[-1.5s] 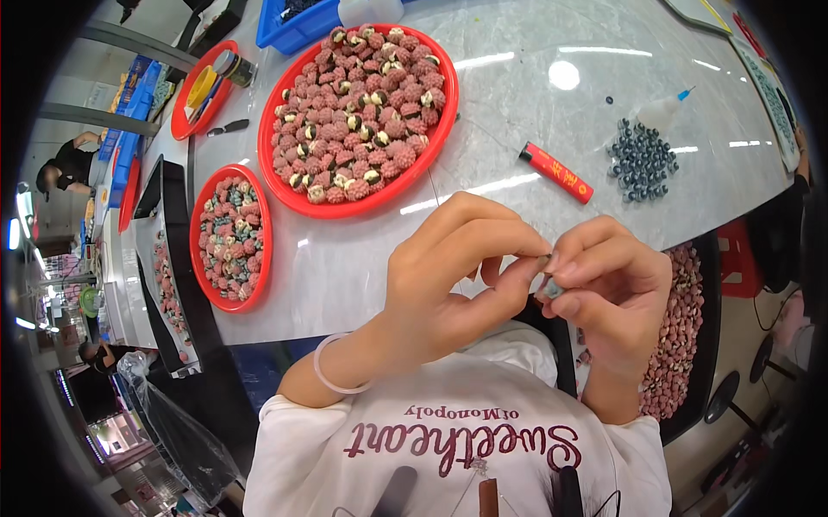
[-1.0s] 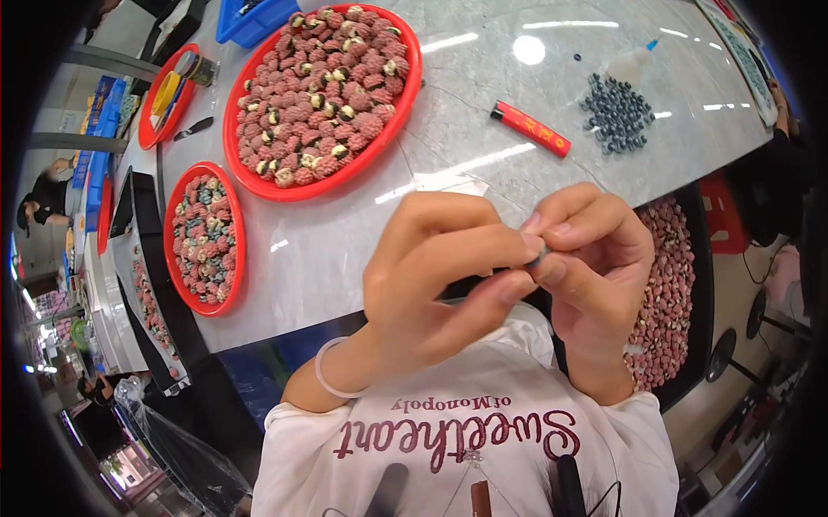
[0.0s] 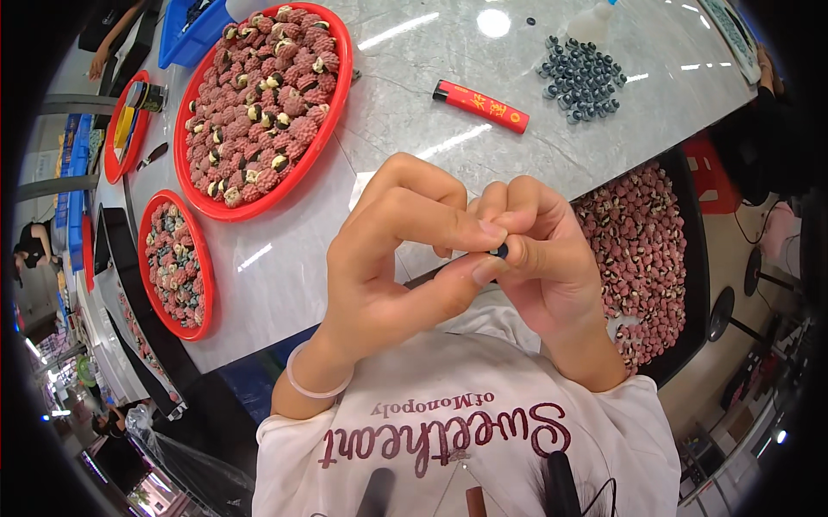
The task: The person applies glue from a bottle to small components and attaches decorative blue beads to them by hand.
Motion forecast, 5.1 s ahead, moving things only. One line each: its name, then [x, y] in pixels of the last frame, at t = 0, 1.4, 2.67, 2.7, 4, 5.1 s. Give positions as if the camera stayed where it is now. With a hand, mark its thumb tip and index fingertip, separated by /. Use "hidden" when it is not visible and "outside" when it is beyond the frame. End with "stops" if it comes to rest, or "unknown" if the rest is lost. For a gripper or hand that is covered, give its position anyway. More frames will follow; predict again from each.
small blue bead piece: [356, 75] [356, 75] [679, 180] [676, 177] [445, 290] [635, 119]
tiny dark ring bead: [530, 21] hidden hidden hidden [454, 274] hidden
left hand: [491, 268]/[480, 234] [271, 210]/[261, 170] [534, 24]/[523, 24] [544, 43]/[532, 46] [453, 272]/[422, 253] [365, 245]/[349, 221]
right hand: [507, 251]/[512, 228] [451, 49]/[449, 28] [656, 186]/[655, 162] [652, 183]/[650, 159] [483, 275]/[479, 241] [627, 134]/[624, 114]

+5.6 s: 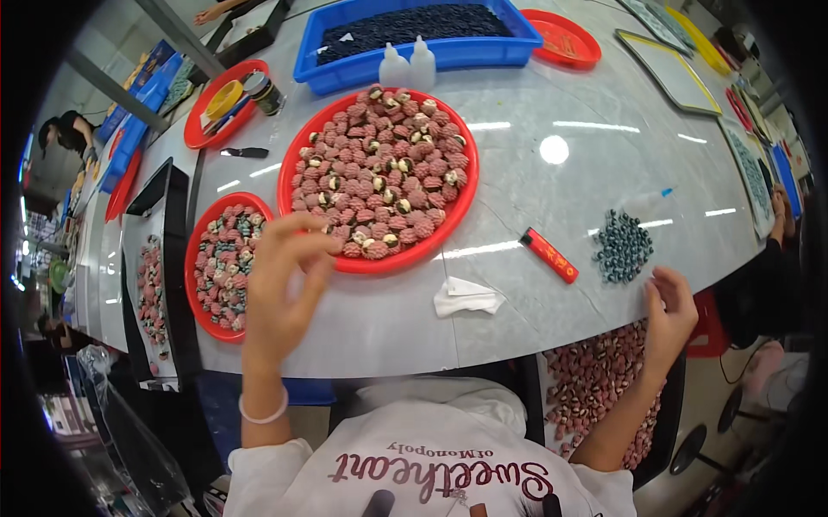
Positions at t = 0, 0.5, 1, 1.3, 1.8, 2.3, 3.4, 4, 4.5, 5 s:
glue bottle with blue needle tip: [646, 204] [646, 204] [638, 200] [653, 197] [676, 240] [597, 182] [495, 308] [477, 338] [475, 321] [459, 347]
pink and cream figurine head: hidden hidden hidden [429, 316] [438, 333] [427, 345] [409, 325] [414, 326] stops
left hand: [332, 262]/[340, 242] [435, 160]/[428, 151] [415, 281]/[420, 257] [420, 316]/[439, 299] [431, 336]/[442, 320] [420, 342]/[433, 329] [413, 340]/[421, 298] [415, 349]/[419, 310] [419, 344]/[420, 312] [423, 343]/[421, 313]
right hand: [655, 285]/[660, 272] [676, 284]/[676, 278] [639, 206]/[643, 182] [643, 199]/[648, 181] [677, 240]/[685, 223] [599, 187]/[598, 168] [528, 316]/[541, 261] [502, 381]/[547, 301] [462, 422]/[511, 327] [447, 420]/[509, 334]

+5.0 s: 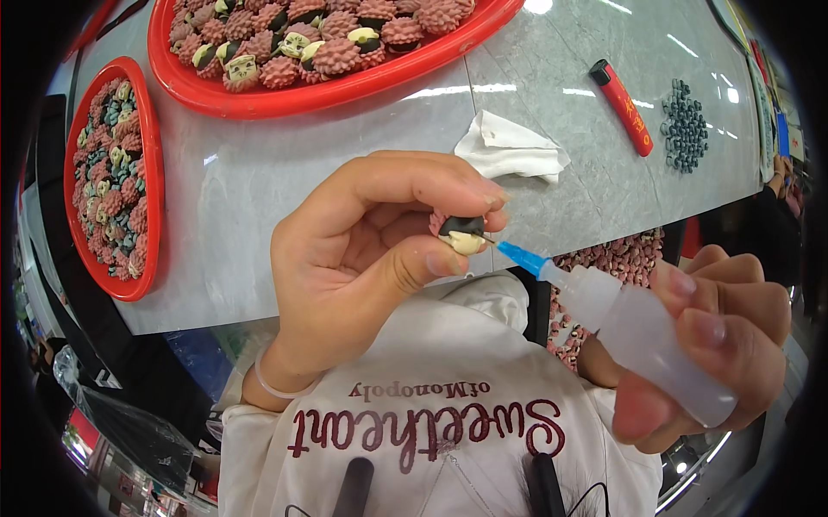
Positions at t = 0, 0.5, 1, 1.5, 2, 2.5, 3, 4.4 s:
glue bottle with blue needle tip: [640, 332] [722, 262] [633, 46] [633, 46] [633, 46] [633, 46] [633, 46] [641, 46]
red lighter: [622, 107] [622, 107] [622, 107] [687, 125] [728, 84] [718, 79] [714, 80] [614, 108]
left hand: [490, 276]/[460, 194] [485, 277]/[460, 189] [463, 258]/[467, 185] [469, 269]/[474, 199] [473, 268]/[484, 200] [481, 262]/[476, 203] [480, 261]/[484, 205] [468, 253]/[475, 189]
right hand: [566, 453]/[716, 303] [731, 329]/[751, 233] [643, 80]/[679, 62] [690, 140]/[691, 105] [741, 54]/[710, 72] [729, 48]/[701, 57] [723, 49]/[700, 62] [643, 53]/[642, 26]

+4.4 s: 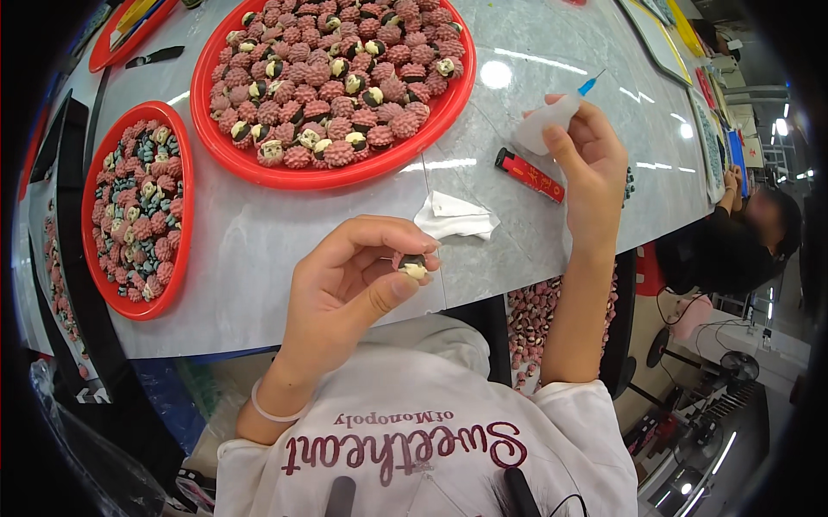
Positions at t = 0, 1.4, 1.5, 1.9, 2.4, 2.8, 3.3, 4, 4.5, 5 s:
glue bottle with blue needle tip: [549, 121] [580, 208] [583, 229] [555, 245] [542, 289] [553, 299] [542, 308] [527, 116] [551, 123] [544, 128]
left hand: [416, 284]/[419, 244] [410, 281]/[413, 239] [411, 285]/[414, 239] [421, 292]/[412, 243] [427, 292]/[412, 242] [425, 290]/[412, 240] [420, 282]/[406, 237] [403, 278]/[390, 237] [408, 274]/[390, 242] [413, 275]/[397, 238]
right hand: [550, 127]/[553, 103] [596, 229]/[587, 177] [600, 260]/[595, 189] [597, 260]/[578, 201] [509, 368]/[557, 256] [546, 388]/[591, 278] [536, 405]/[588, 288] [525, 126]/[552, 92] [537, 147]/[554, 109] [593, 191]/[599, 177]

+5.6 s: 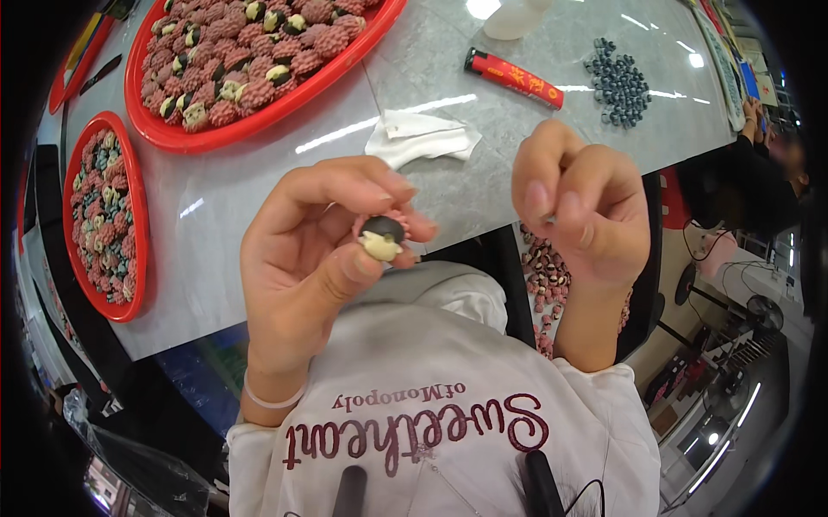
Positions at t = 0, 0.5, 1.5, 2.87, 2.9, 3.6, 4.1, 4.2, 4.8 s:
glue bottle with blue needle tip: [517, 17] [517, 17] [517, 17] [626, 139] [621, 138] [611, 219] [576, 38] [526, 35] [507, 41]
pink and cream figurine head: [380, 237] [416, 261] hidden hidden hidden hidden hidden hidden hidden
small blue bead piece: [549, 218] [471, 254] hidden hidden hidden hidden hidden hidden hidden
pink and cream figurine head: hidden hidden hidden [399, 197] [398, 197] [388, 194] [389, 194] [378, 197] [380, 195]
left hand: [374, 256]/[372, 187] [413, 290]/[397, 206] [85, 205]/[80, 165] [388, 213]/[401, 149] [385, 212]/[399, 151] [376, 204]/[392, 159] [363, 216]/[383, 166] [357, 218]/[374, 171] [360, 213]/[374, 169]
right hand: [585, 248]/[567, 204] [476, 303]/[499, 231] [600, 276]/[571, 165] [689, 145]/[620, 76] [687, 150]/[618, 74] [617, 276]/[661, 129] [575, 54]/[604, 27] [533, 53]/[565, 12] [606, 67]/[604, 54]

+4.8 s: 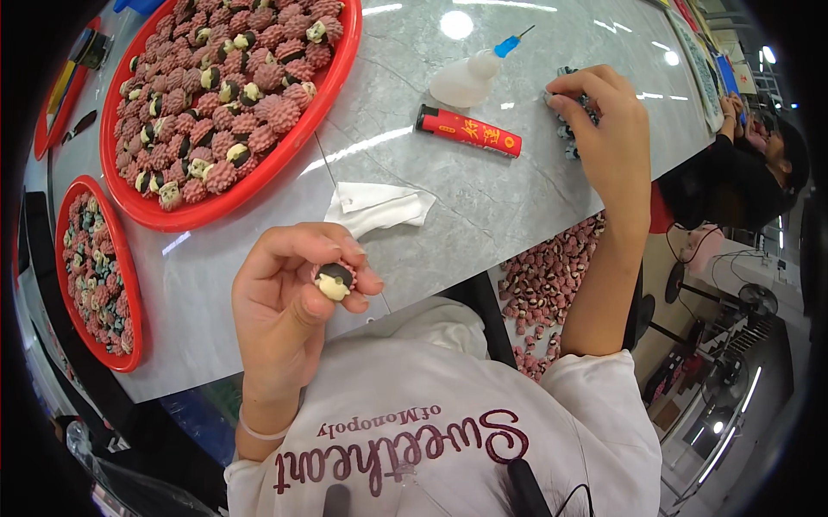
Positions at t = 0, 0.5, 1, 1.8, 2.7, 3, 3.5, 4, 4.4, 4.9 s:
glue bottle with blue needle tip: [466, 80] [466, 80] [466, 80] [466, 80] [468, 82] [569, 155] [567, 214] [553, 292] [546, 77] [458, 77]
pink and cream figurine head: [334, 280] [342, 310] [364, 343] [331, 316] hidden hidden hidden hidden hidden hidden
small blue bead piece: [547, 97] [469, 272] [410, 328] hidden hidden hidden hidden hidden hidden hidden
pink and cream figurine head: hidden hidden hidden hidden [148, 215] [296, 295] [333, 291] [330, 290] [343, 286] [335, 291]
left hand: [314, 307]/[330, 248] [317, 354]/[338, 265] [355, 386]/[347, 293] [360, 361]/[335, 277] [194, 235]/[165, 195] [308, 335]/[311, 282] [321, 312]/[333, 242] [318, 314]/[335, 244] [330, 305]/[340, 247] [320, 309]/[324, 259]
right hand: [571, 98]/[568, 84] [510, 289]/[477, 242] [411, 357]/[430, 315] [370, 387]/[375, 324] [489, 99]/[484, 58] [586, 183]/[547, 97] [606, 282]/[559, 148] [534, 359]/[589, 231] [552, 111]/[571, 65] [587, 135]/[595, 115]

